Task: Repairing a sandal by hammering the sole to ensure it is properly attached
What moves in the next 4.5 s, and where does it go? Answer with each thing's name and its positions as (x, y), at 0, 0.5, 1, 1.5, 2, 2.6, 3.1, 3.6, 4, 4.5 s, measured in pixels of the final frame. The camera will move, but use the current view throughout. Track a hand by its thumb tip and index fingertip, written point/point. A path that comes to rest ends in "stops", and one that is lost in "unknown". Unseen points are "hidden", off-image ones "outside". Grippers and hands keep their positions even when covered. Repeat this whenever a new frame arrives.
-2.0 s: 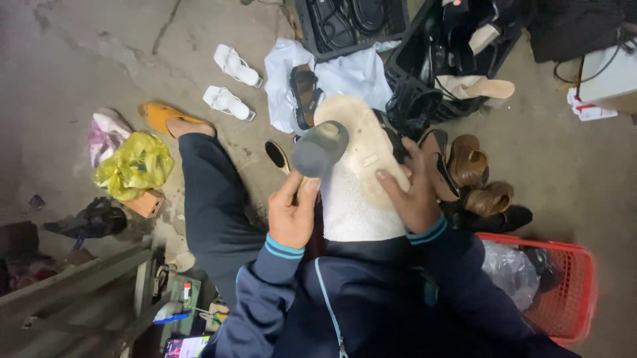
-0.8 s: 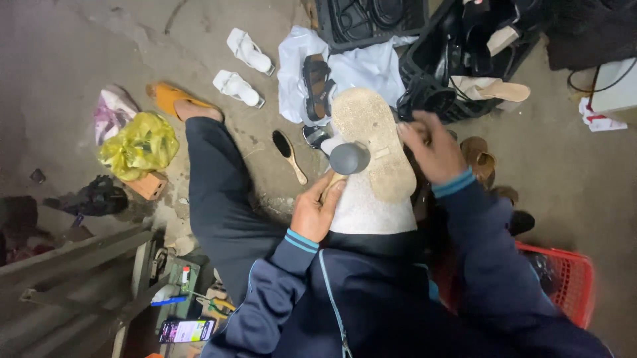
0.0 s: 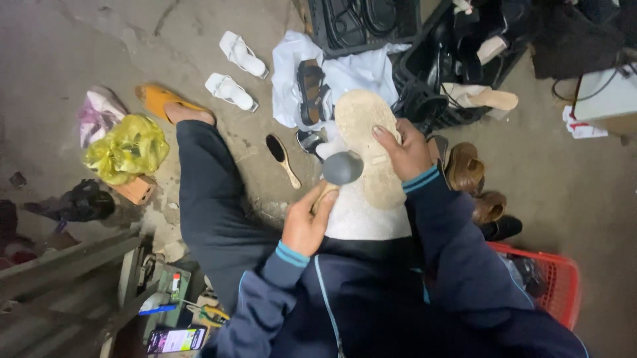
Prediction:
grey rubber mallet with wooden handle: (341, 170) (321, 177) (333, 158) (334, 177) (341, 184) (337, 172) (341, 181) (349, 182) (352, 180) (336, 175)
flat sandal with beige sole: (372, 147) (377, 132) (377, 127) (387, 129) (391, 136) (395, 128) (398, 132) (397, 137) (394, 141) (398, 161)
left hand: (333, 194)/(328, 180) (321, 204)/(320, 205) (334, 178)/(325, 196) (334, 197)/(322, 209) (338, 203)/(332, 203) (332, 194)/(325, 203) (335, 198)/(335, 203) (343, 201)/(338, 186) (344, 197)/(341, 178) (329, 195)/(327, 203)
right hand: (375, 127)/(382, 132) (387, 113)/(393, 112) (385, 108)/(412, 110) (395, 103)/(421, 110) (389, 123)/(405, 125) (399, 113)/(435, 123) (403, 119)/(430, 121) (404, 121)/(419, 121) (405, 169)/(383, 118) (379, 188)/(367, 139)

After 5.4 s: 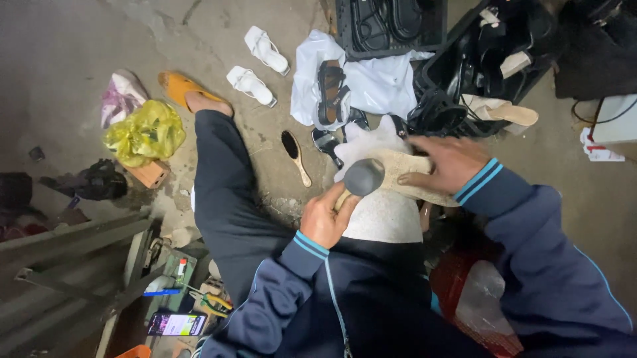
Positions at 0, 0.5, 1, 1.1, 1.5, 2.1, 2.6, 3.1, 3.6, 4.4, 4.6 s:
grey rubber mallet with wooden handle: (362, 179) (370, 178) (367, 188) (360, 180) (363, 190) (361, 151) (365, 153) (364, 151) (353, 150) (365, 167) (371, 169)
flat sandal with beige sole: (418, 178) (421, 197) (409, 200) (409, 198) (414, 202) (415, 181) (406, 172) (408, 167) stops
left hand: (356, 196)/(354, 183) (360, 197)/(358, 179) (363, 208)/(349, 201) (356, 204)/(351, 201) (354, 210)/(357, 211) (356, 172)/(346, 184) (360, 172)/(347, 184) (361, 170)/(357, 178) (352, 168)/(351, 185) (365, 182)/(354, 191) (366, 190)/(357, 193)
right hand: (401, 181)/(407, 142) (402, 187)/(425, 184) (399, 187)/(414, 181) (399, 189)/(412, 181) (403, 189)/(418, 188) (405, 154)/(413, 154) (403, 151)/(418, 166) (405, 144)/(421, 148) (398, 146)/(415, 156) (401, 146)/(418, 147) (404, 145)/(422, 144)

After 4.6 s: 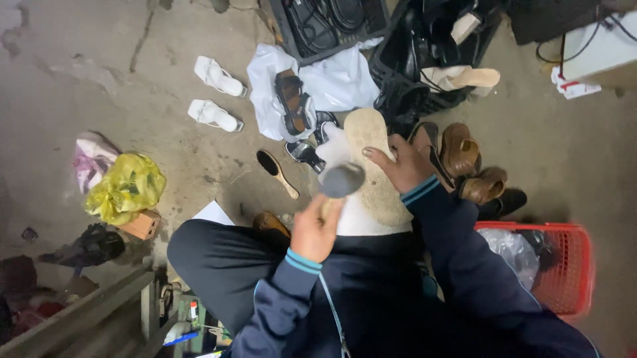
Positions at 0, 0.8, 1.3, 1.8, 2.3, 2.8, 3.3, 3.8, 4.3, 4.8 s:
grey rubber mallet with wooden handle: (341, 182) (330, 168) (342, 178) (341, 185) (342, 183) (351, 189) (349, 186) (331, 174) (338, 176) (350, 181)
flat sandal with beige sole: (376, 168) (370, 144) (385, 144) (402, 143) (404, 141) (402, 143) (403, 145) (401, 137) (407, 144) (411, 146)
left hand: (341, 204)/(334, 208) (331, 185)/(325, 177) (341, 197)/(334, 186) (339, 206)/(340, 197) (337, 203)/(338, 201) (350, 208)/(345, 206) (344, 203)/(346, 189) (332, 197)/(326, 170) (339, 195)/(330, 182) (348, 201)/(343, 189)
right hand: (368, 149)/(388, 141) (360, 135)/(378, 125) (378, 129)/(399, 125) (397, 126)/(420, 120) (395, 129)/(411, 123) (400, 125)/(419, 123) (404, 136)/(397, 127) (400, 134)/(397, 122) (409, 140)/(409, 121) (414, 144)/(415, 122)

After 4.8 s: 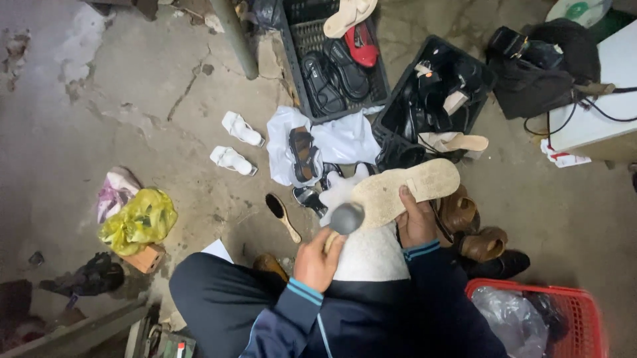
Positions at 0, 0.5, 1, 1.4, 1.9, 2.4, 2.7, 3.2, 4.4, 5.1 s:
grey rubber mallet with wooden handle: (345, 220) (337, 215) (338, 216) (339, 219) (331, 211) (341, 219) (341, 218) (325, 209) (335, 211) (341, 206)
flat sandal with beige sole: (402, 191) (390, 192) (396, 196) (399, 197) (397, 201) (377, 216) (366, 211) (357, 196) (357, 191) (363, 193)
left hand: (342, 238)/(339, 228) (331, 235)/(334, 222) (334, 235)/(334, 233) (334, 238)/(336, 229) (325, 232)/(325, 218) (334, 236)/(333, 222) (335, 235)/(334, 227) (323, 227)/(326, 229) (332, 230)/(326, 241) (338, 224)/(335, 214)
right hand: (404, 189)/(407, 171) (425, 178)/(417, 174) (430, 187)/(418, 181) (432, 189)/(421, 183) (446, 202)/(441, 200) (395, 237)/(412, 218) (382, 232)/(396, 207) (366, 213)/(383, 204) (374, 210)/(389, 195) (368, 169)/(381, 157)

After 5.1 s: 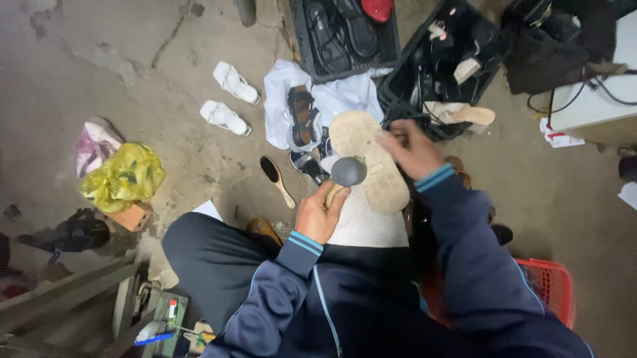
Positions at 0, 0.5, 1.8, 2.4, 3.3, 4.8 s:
grey rubber mallet with wooden handle: (347, 173) (342, 167) (346, 191) (357, 201) (338, 182) (347, 170)
flat sandal with beige sole: (371, 161) (372, 156) (383, 147) (388, 155) (378, 160) (373, 169)
left hand: (344, 191)/(340, 181) (341, 187)/(338, 184) (341, 211)/(338, 209) (348, 217)/(352, 204) (335, 203)/(331, 202) (343, 193)/(339, 185)
right hand: (380, 136)/(393, 124) (370, 137)/(379, 131) (387, 132)/(401, 132) (387, 138)/(425, 142) (400, 145)/(415, 141) (399, 167)/(414, 166)

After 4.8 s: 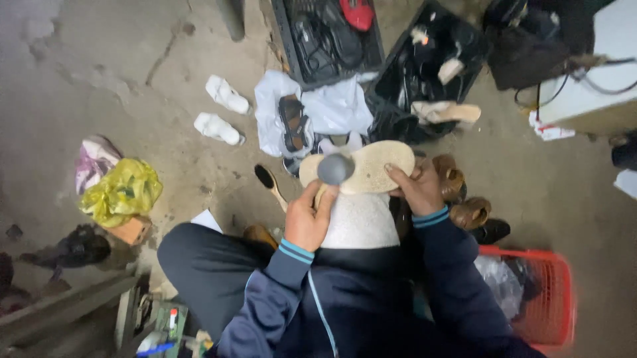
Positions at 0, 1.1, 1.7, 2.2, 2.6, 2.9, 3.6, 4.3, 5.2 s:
grey rubber mallet with wooden handle: (333, 170) (339, 157) (333, 185) (333, 194) (340, 191) (325, 187) (316, 177) (336, 189) (341, 183)
flat sandal with beige sole: (359, 168) (355, 174) (358, 173) (364, 177) (359, 173) (364, 180) (366, 153) (376, 154) (389, 149)
left hand: (330, 192)/(326, 185) (339, 175)/(329, 173) (330, 204)/(322, 196) (327, 214)/(329, 202) (335, 208)/(333, 194) (322, 208)/(318, 192) (314, 193)/(314, 181) (333, 207)/(330, 194) (337, 203)/(332, 192)
right hand: (383, 164)/(400, 163) (382, 171)/(397, 166) (382, 176)/(401, 170) (385, 184)/(397, 180) (379, 167)/(384, 145) (370, 178)/(381, 168) (370, 162)/(383, 155) (373, 161)/(389, 158) (387, 137)/(393, 128)

